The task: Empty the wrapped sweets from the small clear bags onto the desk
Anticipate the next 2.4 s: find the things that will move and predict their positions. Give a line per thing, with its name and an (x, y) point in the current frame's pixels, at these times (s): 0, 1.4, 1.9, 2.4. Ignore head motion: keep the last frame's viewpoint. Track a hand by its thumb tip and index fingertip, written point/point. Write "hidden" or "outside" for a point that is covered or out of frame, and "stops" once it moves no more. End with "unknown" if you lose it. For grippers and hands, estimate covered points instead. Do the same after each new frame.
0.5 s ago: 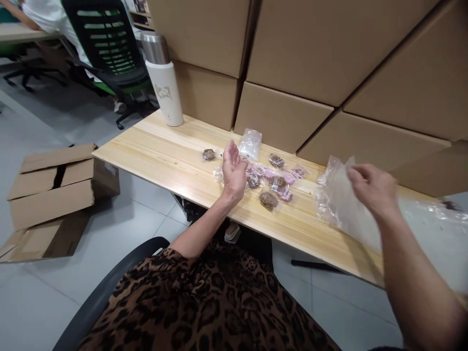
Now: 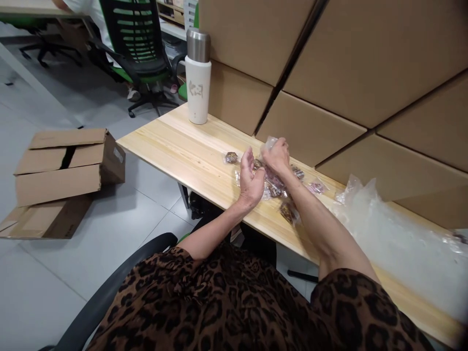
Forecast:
clear plastic sweets bag: (271, 146) hidden hidden (416, 247)
left hand: (262, 168)/(249, 144) (287, 163)/(276, 140) (293, 169)/(284, 142) (288, 165)/(278, 137)

